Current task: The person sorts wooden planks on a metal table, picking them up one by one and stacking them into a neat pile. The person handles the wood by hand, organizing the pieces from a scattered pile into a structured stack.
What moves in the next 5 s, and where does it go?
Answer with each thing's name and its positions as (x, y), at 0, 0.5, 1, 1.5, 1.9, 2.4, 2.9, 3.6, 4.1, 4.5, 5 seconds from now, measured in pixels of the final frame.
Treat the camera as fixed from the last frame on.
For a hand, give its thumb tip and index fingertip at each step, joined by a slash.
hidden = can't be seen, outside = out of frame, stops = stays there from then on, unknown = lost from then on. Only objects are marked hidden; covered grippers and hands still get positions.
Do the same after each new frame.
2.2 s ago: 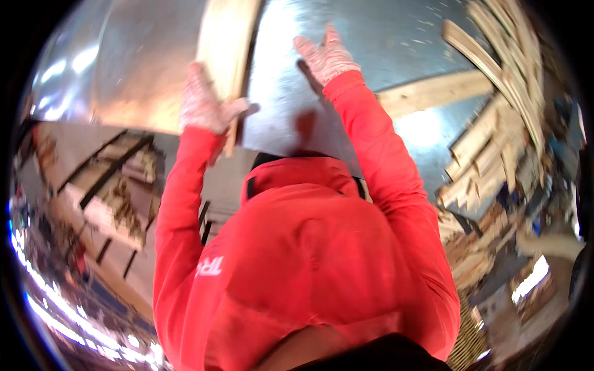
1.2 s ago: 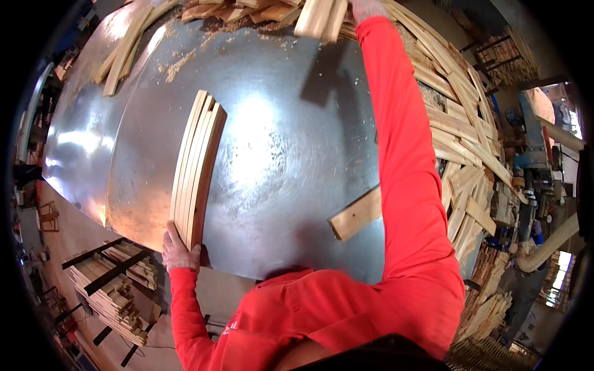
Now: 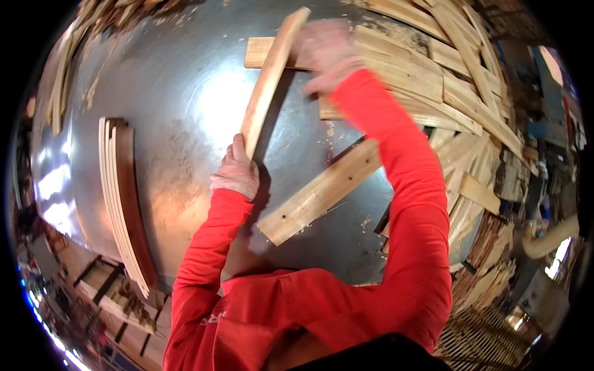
large stack of wooden planks: (121, 204) (121, 204) (121, 204) (121, 204) (126, 194) (121, 214) (121, 214) (123, 186) (126, 179) (127, 182) (128, 184)
wooden plank: (269, 83) (195, 191) (215, 179) (145, 191) (129, 189) hidden hidden hidden hidden hidden hidden
wooden plank: hidden (282, 118) (226, 185) (156, 192) (140, 191) hidden hidden hidden hidden hidden hidden
knotty wooden plank: (325, 190) (325, 190) (325, 190) (293, 224) (297, 234) (156, 207) (156, 185) (134, 173) hidden hidden hidden
pair of wooden planks: (399, 109) (399, 109) (351, 152) (315, 193) (314, 219) (241, 200) (225, 197) (136, 195) hidden hidden hidden
wooden plank: hidden hidden hidden (418, 188) (418, 188) (418, 188) (418, 188) (418, 188) (423, 194) (296, 11) hidden
pair of long wooden planks: (357, 58) (357, 58) (357, 58) (357, 58) (357, 58) (357, 58) (357, 58) (357, 58) (357, 58) (357, 58) (339, 89)
left hand: (257, 166)/(234, 136) (202, 212)/(201, 200) (226, 204)/(211, 193) (163, 231)/(143, 214) (147, 234)/(125, 221) (232, 239)/(228, 218) (193, 234)/(173, 218) (157, 247)/(126, 230) (151, 235)/(126, 212) (138, 232)/(126, 214) (151, 229)/(127, 218)
right hand: (321, 78)/(313, 43) (314, 129)/(315, 110) (333, 187)/(328, 141) (310, 211)/(282, 172) (298, 243)/(273, 201) (241, 161)/(241, 142) (205, 185)/(236, 152) (350, 154)/(406, 167) (381, 257)/(408, 240) (281, 96)/(327, 43) (355, 107)/(337, 66)

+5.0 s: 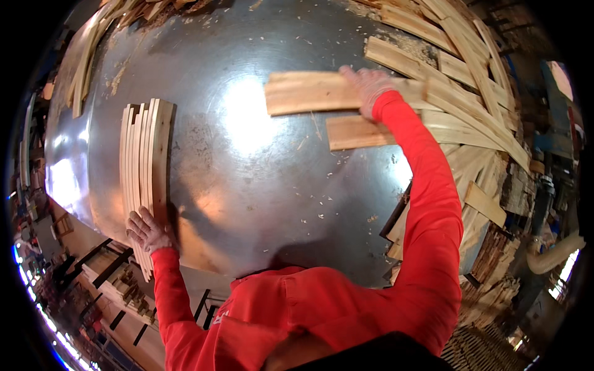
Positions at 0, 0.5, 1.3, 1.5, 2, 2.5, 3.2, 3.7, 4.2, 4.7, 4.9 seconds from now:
large stack of wooden planks: (144, 176) (143, 192) (149, 181) (155, 181) (150, 184) stops
pair of long wooden planks: (348, 93) (284, 156) (165, 183) hidden hidden hidden hidden hidden hidden hidden hidden
wooden plank: (376, 132) (376, 132) (376, 132) (379, 139) (325, 184) (250, 191) (264, 161) (251, 170) (263, 147) (207, 168) (183, 190)
wooden plank: hidden (384, 156) (384, 156) (384, 156) (384, 156) (335, 100) (277, 198) (264, 194) (273, 159) (196, 194) (170, 214)
wooden plank: hidden hidden hidden hidden hidden hidden (447, 182) (290, 180) (278, 147) (222, 164) (199, 186)
wooden plank: hidden hidden hidden hidden hidden hidden hidden (405, 107) (388, 79) (260, 182) (191, 205)
left hand: (163, 222)/(141, 210) (271, 199)/(272, 185) (177, 239)/(150, 227) (174, 240)/(150, 231) (302, 222)/(288, 198) (256, 231)/(259, 218) (269, 223)/(260, 208) (264, 226)/(256, 210) (270, 230)/(241, 206) (229, 238)/(205, 221) (180, 256)/(170, 248)
right hand: (363, 110)/(345, 71) (283, 103)/(276, 103) (306, 157)/(312, 124) (382, 139)/(381, 92) (311, 199)/(304, 183) (367, 126)/(371, 84) (414, 197)/(446, 199) (292, 217)/(285, 205) (397, 102)/(408, 71) (263, 176)/(283, 166) (199, 212)/(217, 183)

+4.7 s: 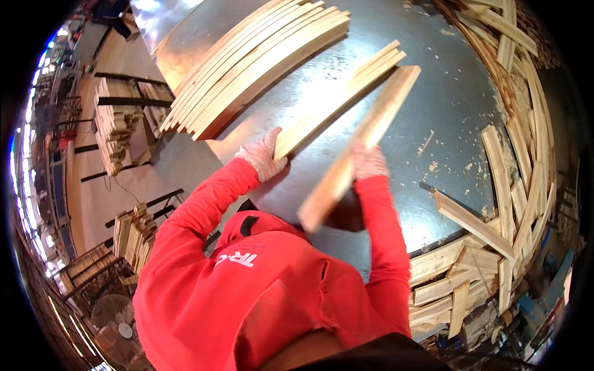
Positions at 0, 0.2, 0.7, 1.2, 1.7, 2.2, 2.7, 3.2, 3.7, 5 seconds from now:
large stack of wooden planks: (251, 63) (251, 63) (255, 78) (236, 78) (236, 78) (236, 78) (236, 78) (236, 78) (267, 75) (272, 49)
wooden plank: (334, 93) (285, 87) hidden hidden hidden hidden hidden hidden hidden hidden
wooden plank: (339, 98) (293, 93) hidden hidden hidden hidden hidden hidden hidden hidden
wooden plank: (342, 103) (300, 99) hidden hidden hidden hidden hidden hidden hidden hidden
wooden plank: (362, 144) (295, 103) hidden hidden hidden hidden hidden hidden hidden hidden
wide wooden plank: hidden hidden (270, 81) (250, 87) (118, 145) (93, 158) (117, 119) hidden hidden hidden
left hand: (285, 159)/(277, 128) (230, 132)/(224, 118) (182, 141)/(196, 144) (180, 137)/(194, 136) (130, 143)/(130, 138) (97, 161)/(98, 165) (113, 121)/(117, 123) (170, 79)/(165, 62) (216, 85)/(218, 78) (249, 37)/(261, 35)
right hand: (356, 142)/(370, 150) (281, 116)/(312, 112) (339, 20)/(357, 12) outside (168, 129)/(176, 115) (138, 150)/(150, 135) (139, 152)/(150, 140) (289, 163)/(307, 159) (236, 132)/(275, 119) (298, 65)/(327, 64)

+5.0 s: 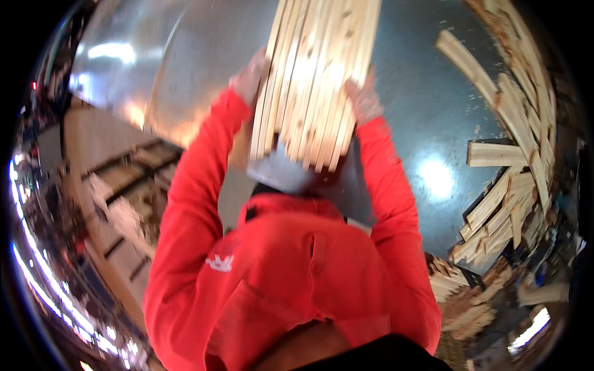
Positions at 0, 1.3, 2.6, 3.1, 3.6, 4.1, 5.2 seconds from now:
large stack of wooden planks: (316, 70) (106, 84) (93, 113) (139, 62) (126, 67) stops
wooden plank: hidden (122, 67) (100, 249) (127, 210) (124, 202) hidden hidden
stained wooden planks: hidden hidden hidden hidden hidden (477, 113) (525, 132)
orange-tinted wooden plank: hidden hidden hidden hidden hidden (520, 161) (518, 120)
left hand: (267, 61)/(270, 52) (109, 83)/(115, 83) (96, 244)/(98, 246) (128, 213)/(131, 220) (125, 208)/(124, 207) (221, 182)/(223, 159) (495, 81)/(482, 67)
right hand: (346, 78)/(365, 65) (133, 70)/(144, 42) (125, 141)/(116, 129) (139, 65)/(155, 55) (147, 73)/(147, 66) (328, 195)/(342, 179) (535, 147)/(538, 146)

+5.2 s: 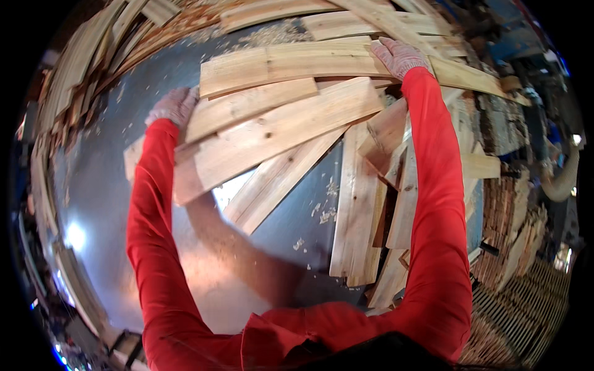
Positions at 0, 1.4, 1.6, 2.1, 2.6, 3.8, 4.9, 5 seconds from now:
stained wooden planks: (227, 111) (164, 299) (163, 297) (131, 326) (159, 307) (125, 262) (143, 321) (143, 321)
wooden plank: hidden hidden (220, 304) (193, 248) (180, 285) (140, 259) hidden hidden
orange-tinted wooden plank: (302, 63) hidden hidden hidden hidden (218, 117) (164, 246) (170, 252)
wide wooden plank: hidden hidden hidden hidden hidden hidden (309, 154) (295, 171)
left hand: (204, 92)/(194, 93) (190, 265)/(202, 253) (186, 271)/(190, 258) (149, 303)/(148, 293) (176, 283)/(177, 275) (163, 320)/(135, 309) (210, 283)/(173, 272) (210, 286)/(174, 277)
right hand: (374, 50)/(388, 40) (212, 300)/(213, 271) (216, 315)/(198, 283) (237, 293)/(245, 243) (314, 299)/(284, 268) (297, 101)/(278, 63) (287, 158)/(288, 154) (272, 171)/(275, 164)

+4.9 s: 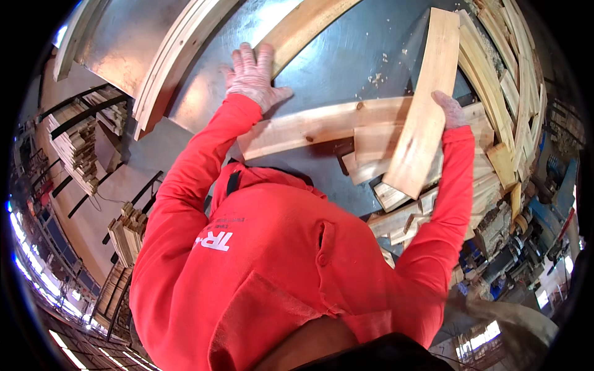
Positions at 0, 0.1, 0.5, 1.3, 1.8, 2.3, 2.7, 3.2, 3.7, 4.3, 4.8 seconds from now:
stained wooden planks: (176, 56) (176, 56) (176, 56) (176, 56) (176, 56) (176, 56) (176, 56) (176, 56) (176, 56) (193, 20) (220, 6)
orange-tinted wooden plank: (306, 23) (300, 32) (306, 60) (270, 64) (280, 88) (121, 75) (152, 13) (132, 24) stops
wide wooden plank: (429, 104) (413, 101) (386, 76) (378, 78) (294, 91) (125, 76) (157, 14) (150, 37) stops
long knotty wooden plank: (329, 123) (329, 123) (329, 123) (329, 123) (329, 123) (306, 131) (434, 125) (307, 133) (297, 39) (221, 23) (229, 20)
wooden plank: (404, 141) (404, 141) (404, 141) (404, 141) (422, 152) (352, 130) (521, 29) (334, 66) (285, 36) (211, 20) (224, 13)
pale wooden plank: hidden hidden hidden hidden hidden hidden (295, 151) (326, 81) (326, 81) (309, 19) (244, 14)
pair of orange-tinted planks: hidden hidden hidden hidden hidden hidden hidden (470, 78) (470, 78) (470, 78) (468, 35)
left hand: (285, 90)/(265, 48) (277, 92)/(251, 53) (289, 78)/(288, 71) (278, 54)/(259, 42) (294, 78)/(287, 75) (106, 42)/(103, 42) (130, 40)/(121, 32) (317, 95)/(321, 95) (249, 98)/(234, 72) (188, 100)/(174, 79) (184, 106)/(166, 76)
right hand: (433, 94)/(428, 91) (422, 88)/(418, 85) (391, 53)/(426, 51) (361, 65)/(416, 71) (387, 164)/(395, 120) (327, 145)/(313, 96) unknown

